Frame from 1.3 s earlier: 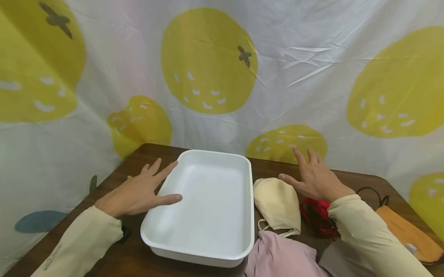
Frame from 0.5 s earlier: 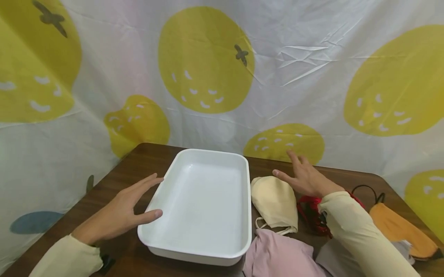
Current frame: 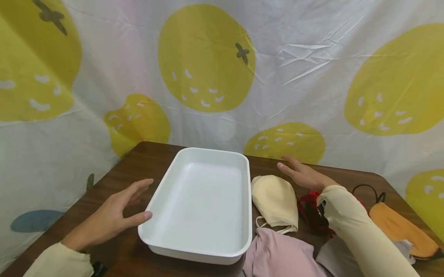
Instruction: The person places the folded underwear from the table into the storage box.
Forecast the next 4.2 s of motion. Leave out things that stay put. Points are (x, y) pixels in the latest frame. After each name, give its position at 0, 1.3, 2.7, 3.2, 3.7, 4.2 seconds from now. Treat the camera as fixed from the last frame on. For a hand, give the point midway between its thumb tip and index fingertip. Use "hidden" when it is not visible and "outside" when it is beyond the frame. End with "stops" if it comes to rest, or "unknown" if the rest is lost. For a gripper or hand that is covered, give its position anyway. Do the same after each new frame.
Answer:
cream folded bra: (275, 199) (275, 200) (276, 182) (270, 162) (250, 142) (219, 140)
left hand: (161, 193) (163, 212) stops
right hand: (279, 160) (274, 186) (276, 166) (272, 149) (258, 130) (233, 131)

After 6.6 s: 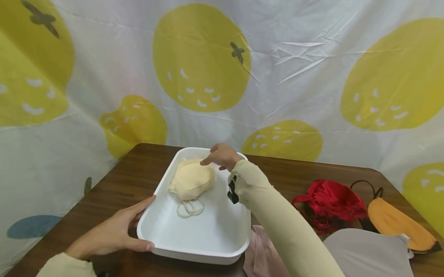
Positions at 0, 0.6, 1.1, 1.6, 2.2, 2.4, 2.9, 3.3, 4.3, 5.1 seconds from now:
pink folded bra: (265, 255) (265, 255) (265, 255) (265, 255) (265, 255) (265, 255) (265, 255) (278, 260) (286, 251) (287, 230)
right hand: (209, 157) (221, 161) (240, 178) (265, 206) (280, 236) (281, 242) (281, 244) (284, 246) (282, 228) (284, 204)

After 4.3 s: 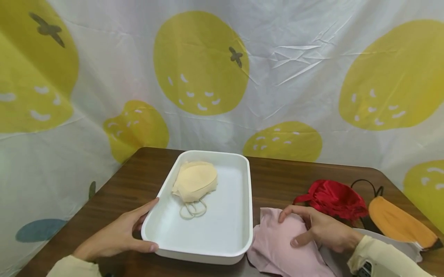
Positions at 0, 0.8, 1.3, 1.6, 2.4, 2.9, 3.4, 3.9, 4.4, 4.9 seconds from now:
pink folded bra: (285, 243) (285, 222) (279, 211) (268, 202) (244, 186) (229, 176) (209, 167) (201, 175) (196, 184) (194, 185)
right hand: (284, 227) (285, 204) (276, 193) (269, 187) (248, 169) (232, 161) (212, 151) (209, 154) (204, 166) (202, 173)

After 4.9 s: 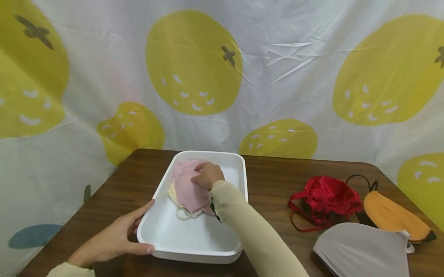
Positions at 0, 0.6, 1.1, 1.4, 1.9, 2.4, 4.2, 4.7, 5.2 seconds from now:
right hand: (198, 173) (200, 174) (200, 170) (202, 167) (218, 158) (249, 152) (338, 179) (334, 188) (328, 190)

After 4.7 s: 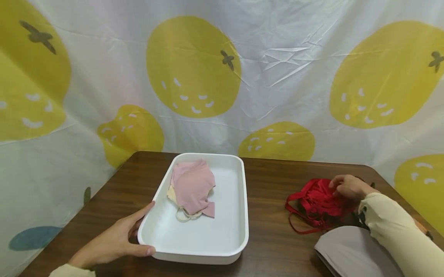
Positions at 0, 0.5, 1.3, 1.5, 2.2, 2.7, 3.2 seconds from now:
red satin bra: (325, 199) (319, 196) (309, 184) (305, 180) (286, 168) (267, 162) hidden
right hand: (331, 189) (326, 191) (312, 179) (309, 175) (288, 167) (272, 160) unknown

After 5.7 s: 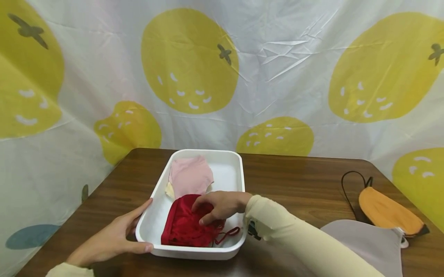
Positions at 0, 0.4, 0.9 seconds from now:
right hand: (202, 214) (207, 201) unknown

